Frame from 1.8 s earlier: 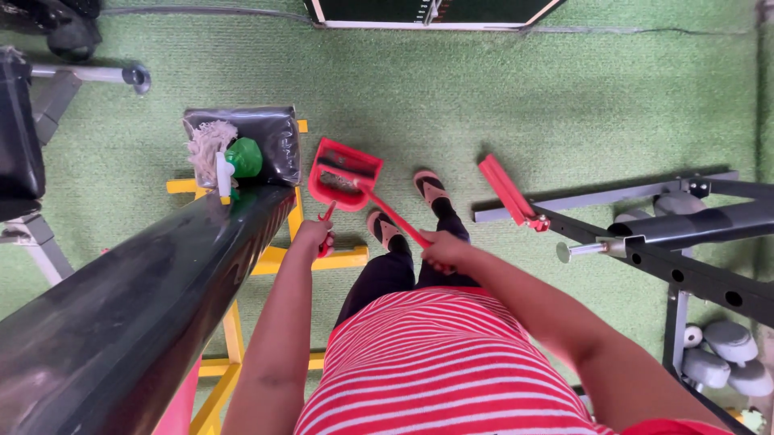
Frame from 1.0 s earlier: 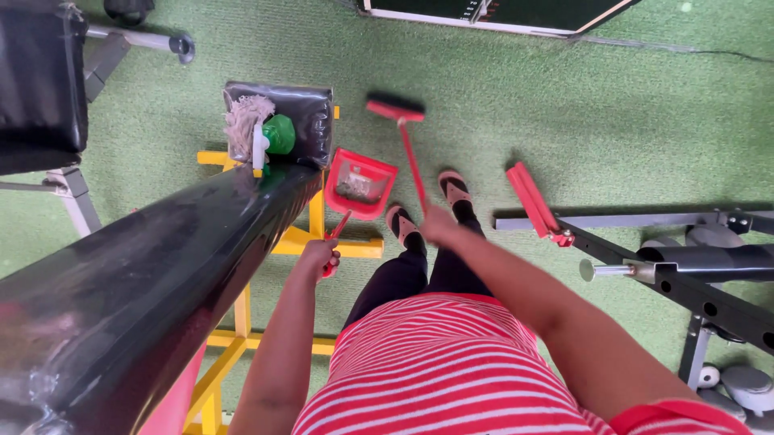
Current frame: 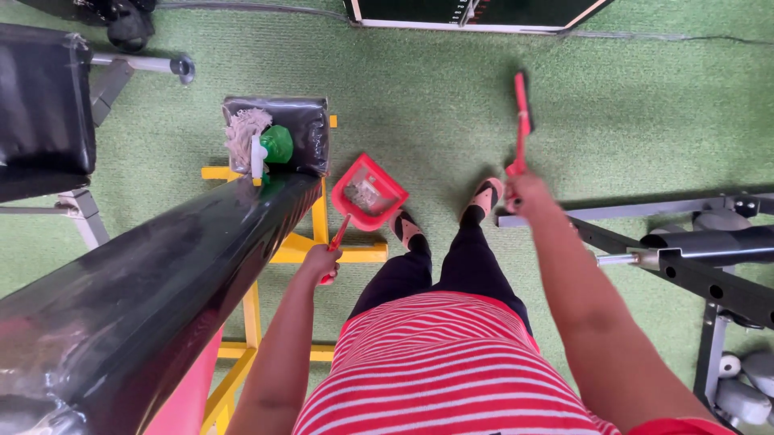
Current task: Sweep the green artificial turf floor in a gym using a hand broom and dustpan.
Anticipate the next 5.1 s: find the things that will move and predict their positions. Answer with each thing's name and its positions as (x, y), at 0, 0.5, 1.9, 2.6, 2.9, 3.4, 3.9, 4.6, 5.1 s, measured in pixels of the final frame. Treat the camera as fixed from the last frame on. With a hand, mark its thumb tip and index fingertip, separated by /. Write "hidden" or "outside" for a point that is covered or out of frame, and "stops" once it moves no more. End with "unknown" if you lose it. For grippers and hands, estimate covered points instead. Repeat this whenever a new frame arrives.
red long-handled dustpan: (368, 193) (374, 191) (418, 166) (509, 44) (542, 14) (549, 14) (540, 31) (537, 26) (533, 42)
red broom with black bristles: (522, 130) (405, 218) (490, 170) (653, 87) (745, 66) (577, 53) (741, 62) (558, 43) (546, 177)
left hand: (341, 252)/(337, 257) (339, 238)/(335, 246) (366, 200)/(361, 207) (451, 79)/(439, 85) (484, 38)/(474, 41) (495, 32)/(488, 35) (479, 37)/(472, 40) (488, 34)/(478, 35) (487, 22)/(479, 20)
right hand: (506, 179)/(506, 177) (461, 277)/(452, 256) (536, 254)/(532, 230) (678, 143)/(681, 150) (736, 96)/(736, 99) (582, 103)/(578, 96) (737, 123)/(729, 119) (519, 104)/(531, 103) (476, 237)/(485, 241)

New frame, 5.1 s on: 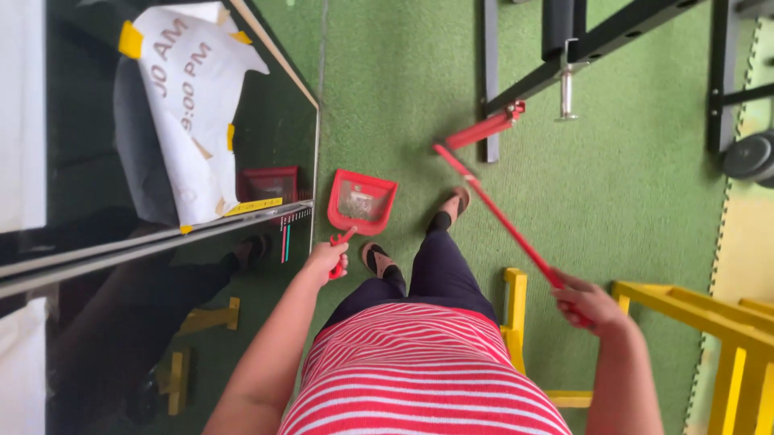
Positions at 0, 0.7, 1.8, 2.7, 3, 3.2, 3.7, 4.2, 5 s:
red long-handled dustpan: (362, 202) (386, 199) (376, 203) (390, 133) (395, 118) (392, 112) (390, 111) (392, 101) outside
red broom with black bristles: (490, 203) (460, 221) (420, 223) (467, 54) (470, 22) (438, 72) (461, 0) (441, 67) outside
left hand: (347, 245)/(346, 252) (360, 240)/(349, 246) (347, 247)/(342, 250) (361, 201)/(358, 202) (382, 178)/(378, 182) (390, 168)/(386, 173) (388, 166)/(384, 170) (402, 156)/(394, 168) (364, 36)/(364, 47)
right hand: (555, 293)/(552, 270) (433, 280)/(437, 274) (430, 273)/(434, 271) (495, 107)/(493, 106) (481, 82)/(481, 74) (471, 143)/(465, 127) (537, 32)/(523, 32) (490, 114)/(482, 104) outside

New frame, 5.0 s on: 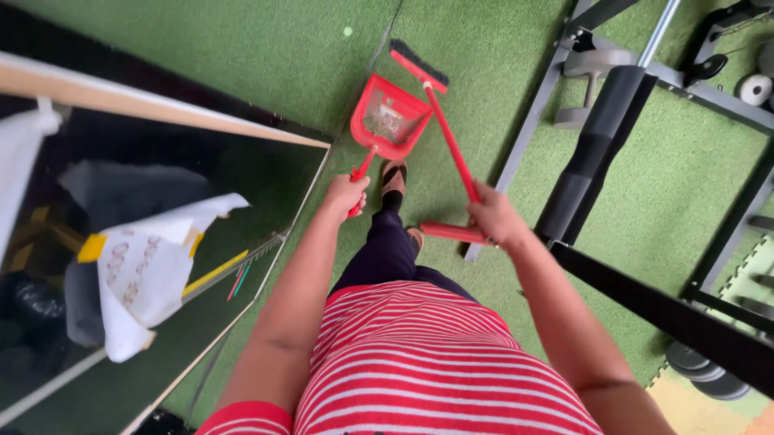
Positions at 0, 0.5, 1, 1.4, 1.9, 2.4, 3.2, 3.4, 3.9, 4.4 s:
red long-handled dustpan: (389, 120) (382, 88) (382, 76) (381, 77) (390, 81) (422, 63) (430, 71) (434, 69) (427, 59) (418, 59)
red broom with black bristles: (438, 112) outside (395, 96) outside (427, 79) (485, 62) (471, 98) (512, 111) (459, 114) (532, 56)
left hand: (368, 179)/(364, 187) (361, 136)/(358, 141) (359, 120)/(357, 125) (357, 121)/(354, 129) (360, 126)/(358, 132) (379, 109)/(371, 113) (384, 94)/(378, 100) (375, 85)/(367, 89) (375, 88)/(372, 95) (364, 85)/(361, 92)
right hand: (467, 206)/(475, 178) (485, 35)/(490, 28) (446, 172)/(449, 153) (505, 79)/(510, 66) (428, 160)/(437, 138) (492, 158)/(499, 139) (484, 178)/(487, 171) (501, 198)/(510, 189) (457, 172)/(460, 168) (500, 122)/(505, 118)

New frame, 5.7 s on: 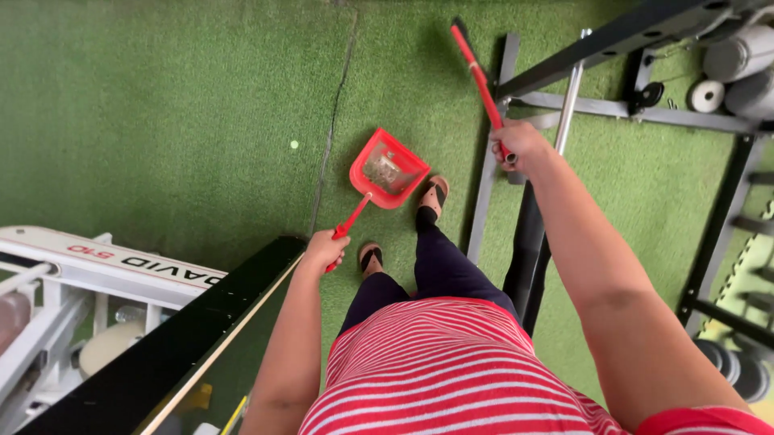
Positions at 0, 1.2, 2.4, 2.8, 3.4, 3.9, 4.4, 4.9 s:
red long-handled dustpan: (387, 169) (400, 151) (367, 132) (357, 137) (342, 171) (339, 172) (338, 177) (287, 146)
red broom with black bristles: (480, 82) (484, 93) (401, 147) (394, 60) (373, 170) (385, 68) (378, 152) (294, 171)
left hand: (348, 239)/(346, 242) (384, 224)/(379, 228) (359, 186)/(357, 194) (350, 210)/(350, 214) (343, 228)/(343, 234) (343, 229)/(343, 235) (349, 226)/(350, 233) (294, 212)/(297, 214)
right hand: (492, 134)/(495, 135) (500, 179)/(502, 153) (454, 199)/(440, 173) (473, 108)/(461, 85) (436, 212)/(413, 188) (447, 122)/(439, 98) (422, 211)/(417, 186) (401, 222)/(382, 190)

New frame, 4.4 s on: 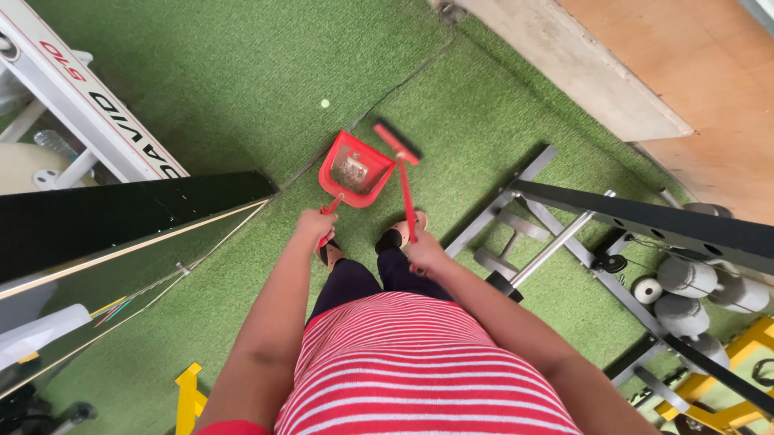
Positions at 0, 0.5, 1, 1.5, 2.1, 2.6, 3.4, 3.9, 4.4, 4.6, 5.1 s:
red long-handled dustpan: (354, 170) (335, 119) (301, 47) (298, 2) outside outside outside outside outside outside (261, 16)
red broom with black bristles: (404, 176) (334, 149) (351, 56) outside (325, 1) outside outside outside outside outside outside
left hand: (335, 216)/(332, 222) (301, 176)/(302, 179) (280, 98)/(276, 104) (270, 49)/(265, 59) (265, 33)/(258, 45) (258, 54)/(256, 59) (241, 51)/(239, 62) (233, 35)/(235, 46) (245, 51)/(248, 62) (265, 69)/(269, 77) (283, 66)/(287, 79)
right hand: (407, 248)/(415, 224) (393, 251)/(393, 214) (389, 159)/(396, 131) (399, 30)/(400, 21) (378, 40)/(384, 43) (357, 47)/(364, 45) outside (328, 3)/(327, 3) outside outside outside

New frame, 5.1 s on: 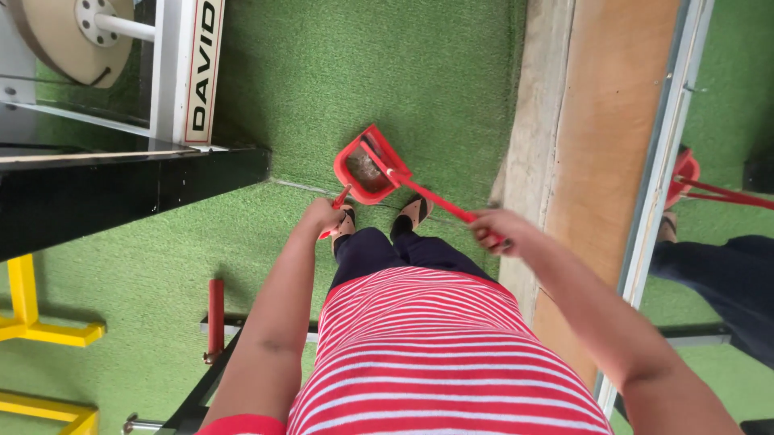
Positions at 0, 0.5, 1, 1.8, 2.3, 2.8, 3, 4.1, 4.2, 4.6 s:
red long-handled dustpan: (368, 167) (359, 173) (346, 183) (248, 224) (230, 239) (238, 238) (235, 238) (244, 247) (249, 245) (275, 250)
red broom with black bristles: (416, 187) (486, 98) (401, 195) (336, 141) (313, 144) (264, 228) (282, 156) (341, 176) (375, 151) (426, 121)
left hand: (343, 214)/(337, 219) (341, 229)/(341, 228) (339, 235)/(340, 234) (248, 300)/(248, 298) (224, 295)/(226, 301) (227, 296)/(230, 301) (222, 307)/(224, 311) (222, 320)/(224, 322) (225, 321)/(227, 318) (260, 328)/(260, 329)
right hand: (473, 226)/(467, 216) (479, 162)/(481, 151) (417, 238)/(421, 232) (404, 160)/(408, 161) (316, 193)/(320, 187) (321, 251)/(323, 232) (322, 188)/(324, 178) (393, 206)/(394, 191) (415, 179)/(415, 170) (439, 148)/(445, 151)

